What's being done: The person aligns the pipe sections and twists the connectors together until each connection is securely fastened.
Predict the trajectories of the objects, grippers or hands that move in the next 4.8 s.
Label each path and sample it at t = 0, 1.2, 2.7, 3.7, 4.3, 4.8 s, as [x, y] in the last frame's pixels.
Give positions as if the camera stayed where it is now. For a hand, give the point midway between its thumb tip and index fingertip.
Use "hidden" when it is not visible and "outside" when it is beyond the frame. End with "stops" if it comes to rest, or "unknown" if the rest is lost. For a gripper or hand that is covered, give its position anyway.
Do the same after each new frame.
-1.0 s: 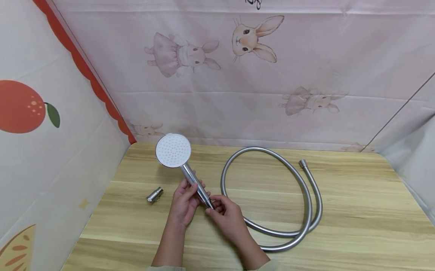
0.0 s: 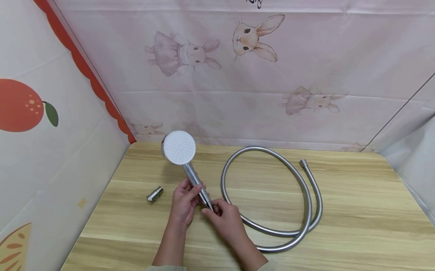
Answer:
chrome shower head with white face: [186, 161] [187, 160] [177, 157] [175, 157] [181, 160] [183, 160]
flexible metal shower hose: [258, 148] [259, 149] [253, 147] [251, 148] [250, 152] [242, 157]
left hand: [197, 179] [197, 178] [183, 172] [180, 171] [188, 175] [192, 174]
right hand: [202, 207] [203, 207] [257, 188] [302, 186] [281, 176] [258, 181]

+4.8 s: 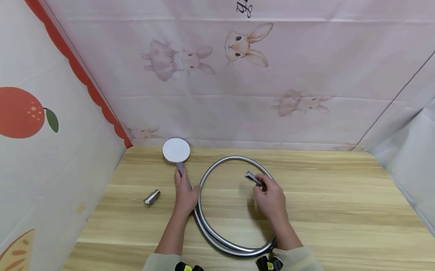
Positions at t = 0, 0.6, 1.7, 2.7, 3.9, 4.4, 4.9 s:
small chrome connector fitting: [152, 198] [152, 198] [156, 191] [222, 186] [221, 185] [224, 186] [225, 187]
left hand: [189, 176] [192, 177] [158, 190] [223, 184] [220, 184] [223, 184] [224, 188]
right hand: [253, 181] [247, 181] [245, 183] [243, 183] [240, 182] [236, 192] [239, 192]

